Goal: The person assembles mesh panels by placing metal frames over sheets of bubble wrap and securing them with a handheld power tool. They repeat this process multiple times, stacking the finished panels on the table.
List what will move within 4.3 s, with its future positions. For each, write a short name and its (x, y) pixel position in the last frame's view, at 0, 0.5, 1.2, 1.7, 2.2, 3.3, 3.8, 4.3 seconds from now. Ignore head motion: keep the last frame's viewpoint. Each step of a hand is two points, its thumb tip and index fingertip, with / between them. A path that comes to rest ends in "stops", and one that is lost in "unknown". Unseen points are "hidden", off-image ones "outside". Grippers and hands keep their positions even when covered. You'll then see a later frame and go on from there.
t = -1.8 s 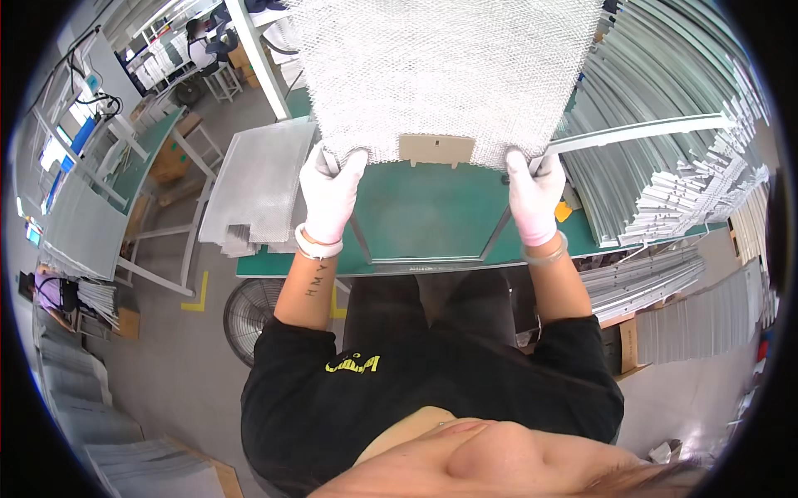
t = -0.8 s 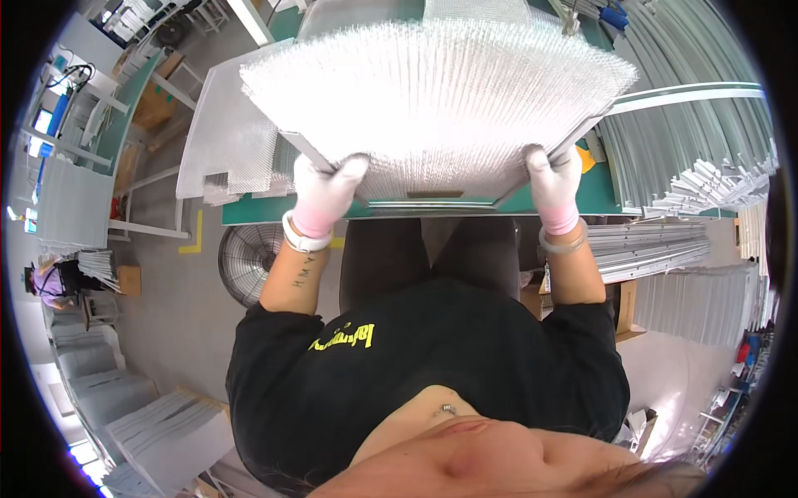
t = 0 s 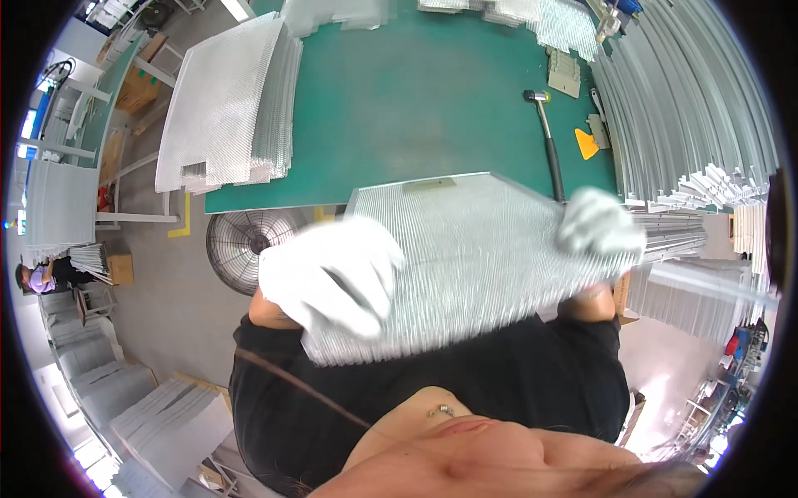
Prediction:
layered mesh filter panel with latch: (455, 261) (448, 284) (445, 285) (444, 279) (448, 274) (439, 281) (441, 280) (445, 276)
aluminium panel frame: (430, 179) (467, 177) (496, 181) (496, 179) (449, 178) (434, 178) (431, 178) (427, 178)
left hand: (320, 331)/(367, 314) (439, 215)/(451, 183) (464, 194)/(480, 185) (475, 180)/(484, 172) (463, 164)/(468, 154) (483, 172)/(489, 170) (449, 176)/(467, 172) (442, 174)/(457, 168)
right hand: (601, 277)/(595, 251) (550, 326)/(565, 313) (542, 322)/(563, 318) (560, 318)/(569, 311) (562, 317)/(573, 302) (565, 339)/(569, 315) (566, 333)/(571, 310) (565, 328)/(572, 310)

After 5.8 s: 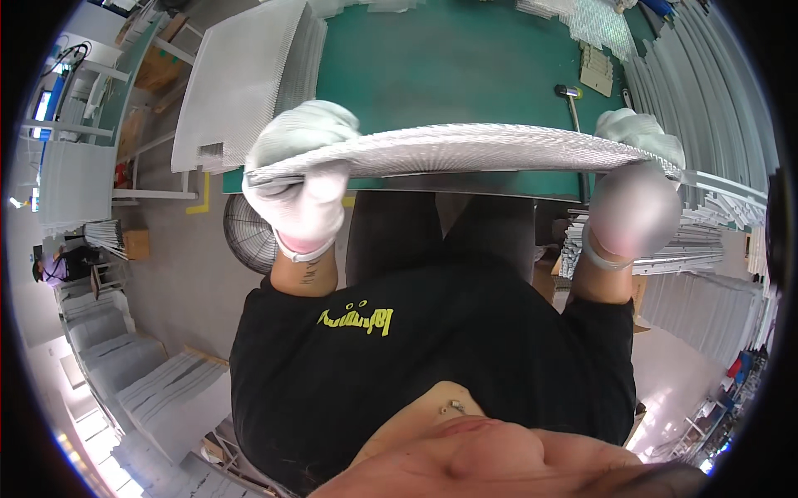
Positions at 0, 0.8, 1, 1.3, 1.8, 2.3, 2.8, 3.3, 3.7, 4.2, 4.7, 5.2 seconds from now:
layered mesh filter panel with latch: (461, 152) (465, 131) (464, 152) (439, 164) (438, 143) (419, 137) (417, 140) (450, 115) (427, 87) (425, 65) (423, 64) (414, 79)
aluminium panel frame: (455, 172) (463, 66) (461, 85) (416, 101) (390, 66) (374, 54) (338, 61) (459, 44) (374, 29) (434, 17) (432, 16) (411, 45)
mallet with black handle: (575, 118) (575, 118) (575, 118) (575, 118) (575, 118) (575, 118) (575, 118) (581, 125) (583, 127) hidden (633, 147) (587, 160)
left hand: (353, 181)/(349, 152) (336, 124)/(334, 105) (345, 129)/(344, 107) (354, 133)/(270, 91) (356, 88)/(287, 68) (325, 78)/(282, 58) (332, 79)/(296, 64) (307, 79)/(276, 44) (554, 101)/(580, 101) (581, 91)/(584, 25) (581, 94)/(583, 33) (571, 119)/(560, 91)
right hand: (657, 175)/(628, 134) (612, 124)/(608, 65) (613, 135)/(572, 83) (538, 128)/(455, 84) (538, 101)/(470, 62) (508, 76)/(465, 44) (402, 81)/(376, 52) (675, 86)/(674, 59) (577, 156)/(585, 145) unknown

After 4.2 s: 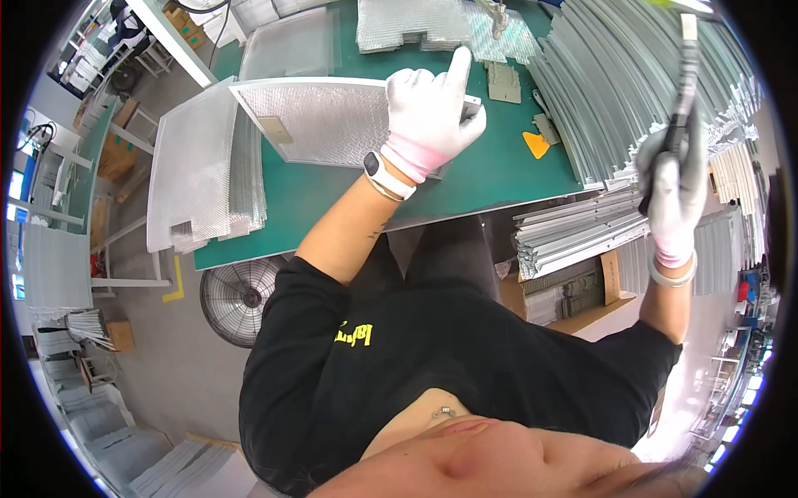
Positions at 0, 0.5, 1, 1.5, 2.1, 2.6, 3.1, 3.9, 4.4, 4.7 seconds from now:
layered mesh filter panel with latch: (343, 124) (342, 124) (336, 139) (337, 122) (335, 120) (335, 119) (329, 115) (335, 129) (364, 201) (414, 229)
aluminium panel frame: (343, 82) (342, 81) (329, 111) (337, 84) (336, 85) (334, 80) (284, 72) (330, 90) (422, 167) (472, 222)
mallet with black handle: (683, 100) (538, 138) (509, 165) stops
orange power screwdriver with grey screw feeder: (496, 12) (496, 12) (496, 12) (485, 14) (470, 17) (435, 20) (411, 41) (467, 16) (457, 19) (458, 34)
left hand: (478, 108)/(464, 50) (480, 110)/(466, 57) (474, 134)/(457, 114) (484, 112)/(460, 109) (479, 113)/(472, 101) (474, 115)/(475, 103) (483, 119)/(474, 106) (478, 129)/(466, 123) (364, 292)/(369, 280) (404, 186)/(401, 166)
right hand: (665, 156)/(685, 92) (557, 190)/(551, 146) outside unknown

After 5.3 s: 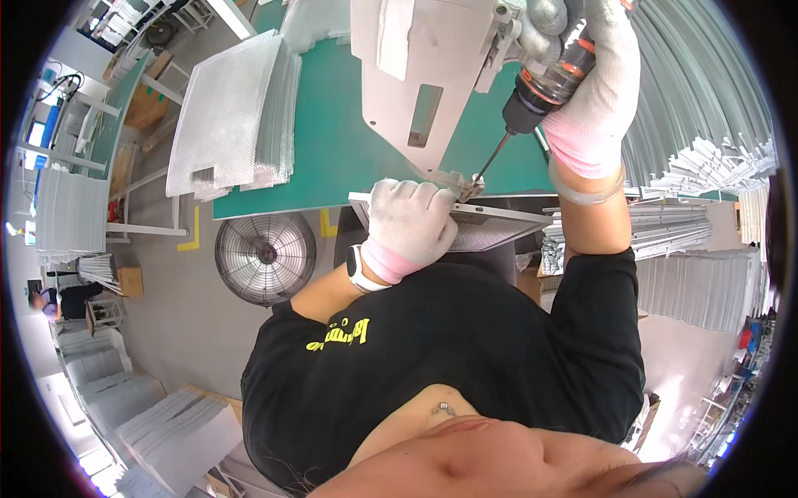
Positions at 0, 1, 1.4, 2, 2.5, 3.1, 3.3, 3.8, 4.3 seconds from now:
layered mesh filter panel with latch: (474, 230) (486, 236) (489, 235) (449, 209) (550, 136) (564, 158) (433, 135) (434, 105) (366, 76)
aluminium panel frame: (486, 213) (505, 226) (508, 223) (475, 151) (549, 42) (581, 67) (448, 16) (462, 41) (362, 44)
mallet with black handle: (544, 143) (544, 143) (544, 143) (544, 143) hidden hidden hidden (531, 122) (591, 172)
orange power screwdriver with grey screw feeder: (486, 62) (505, 95) (506, 87) outside outside stops
left hand: (440, 214)/(444, 202) (470, 221)/(474, 194) (469, 219)/(465, 192) (438, 162)/(423, 129) (241, 148)/(217, 116) (303, 196)/(289, 111) (298, 166)/(355, 82) (480, 94)/(444, 38) (469, 72)/(468, 59)
right hand: outside (555, 115)/(477, 36) (543, 57)/(493, 27) unknown

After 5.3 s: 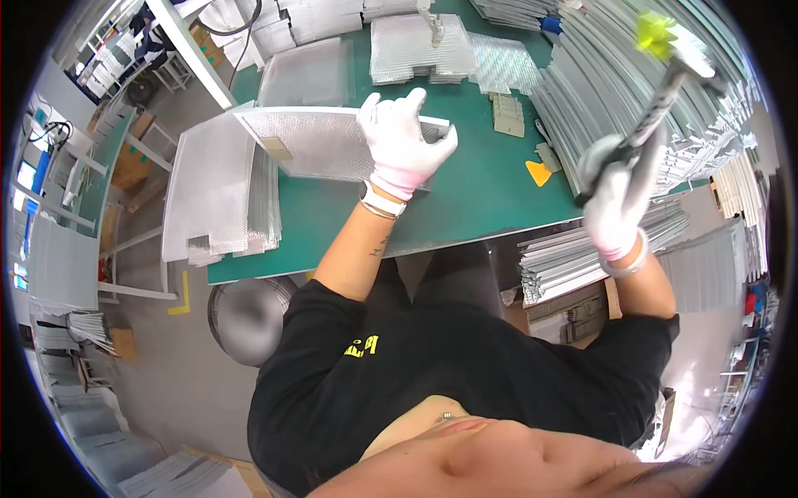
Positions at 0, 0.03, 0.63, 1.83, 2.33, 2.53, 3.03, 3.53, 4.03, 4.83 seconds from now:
mallet with black handle: (642, 131) (597, 124) (507, 184) (493, 173) stops
notched mesh sheet: (206, 184) (206, 184) (206, 184) (206, 184) (211, 171) (187, 158) (148, 128) (265, 157) (338, 179) (342, 184)
left hand: (450, 129)/(423, 95) (450, 129)/(423, 95) (445, 139)/(429, 113) (254, 246)/(226, 211) (217, 220)/(212, 204) (183, 201)/(182, 185) (135, 195)/(127, 172) (365, 216)/(364, 194) (412, 238)/(409, 216) (343, 212)/(323, 185)
right hand: (588, 161)/(600, 107) (565, 169)/(570, 118) (521, 208)/(516, 175) unknown

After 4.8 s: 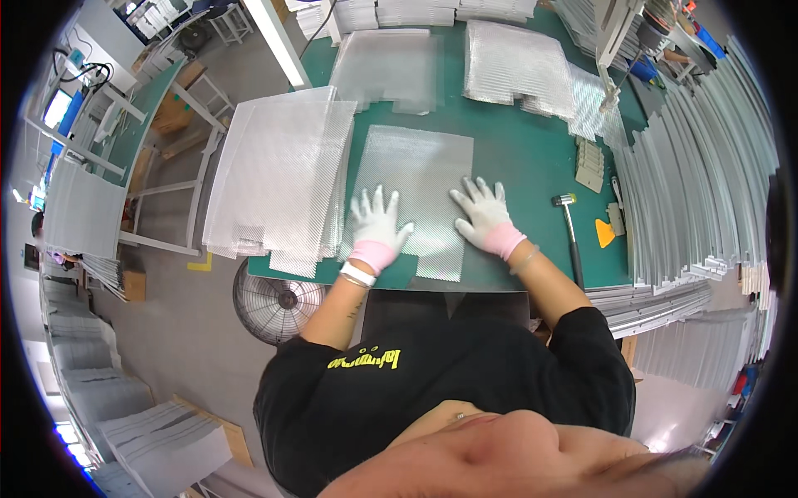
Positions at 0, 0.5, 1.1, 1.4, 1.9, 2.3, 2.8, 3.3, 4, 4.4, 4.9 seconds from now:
notched mesh sheet: (414, 197) (442, 200) (442, 200) (442, 200) (442, 200) hidden hidden hidden hidden hidden hidden
notched mesh sheet: (384, 68) (384, 68) (385, 45) (429, 86) (446, 189) (446, 200) (445, 197) (456, 199) (456, 199) hidden hidden
notched mesh sheet: (517, 66) (517, 66) (517, 66) (517, 66) (517, 66) (517, 66) (517, 66) (514, 66) (463, 128) (457, 196) (452, 198)
left hand: (409, 225)/(392, 191) (442, 224)/(425, 193) (441, 223)/(426, 192) (431, 215)/(418, 196) (419, 250)/(381, 209) (419, 247)/(396, 211) (417, 247)/(402, 210) (422, 241)/(408, 203) (412, 221)/(395, 188) (414, 237)/(389, 204) (412, 239)/(387, 209)
right hand: (463, 218)/(459, 192) (422, 100)/(440, 84) (436, 30)/(441, 8) (524, 122)/(536, 87) (508, 235)/(514, 207) (498, 236)/(505, 212) (505, 220)/(508, 204) (542, 98)/(553, 89) (541, 198)/(552, 166) (506, 246)/(511, 222) (503, 248)/(508, 227)

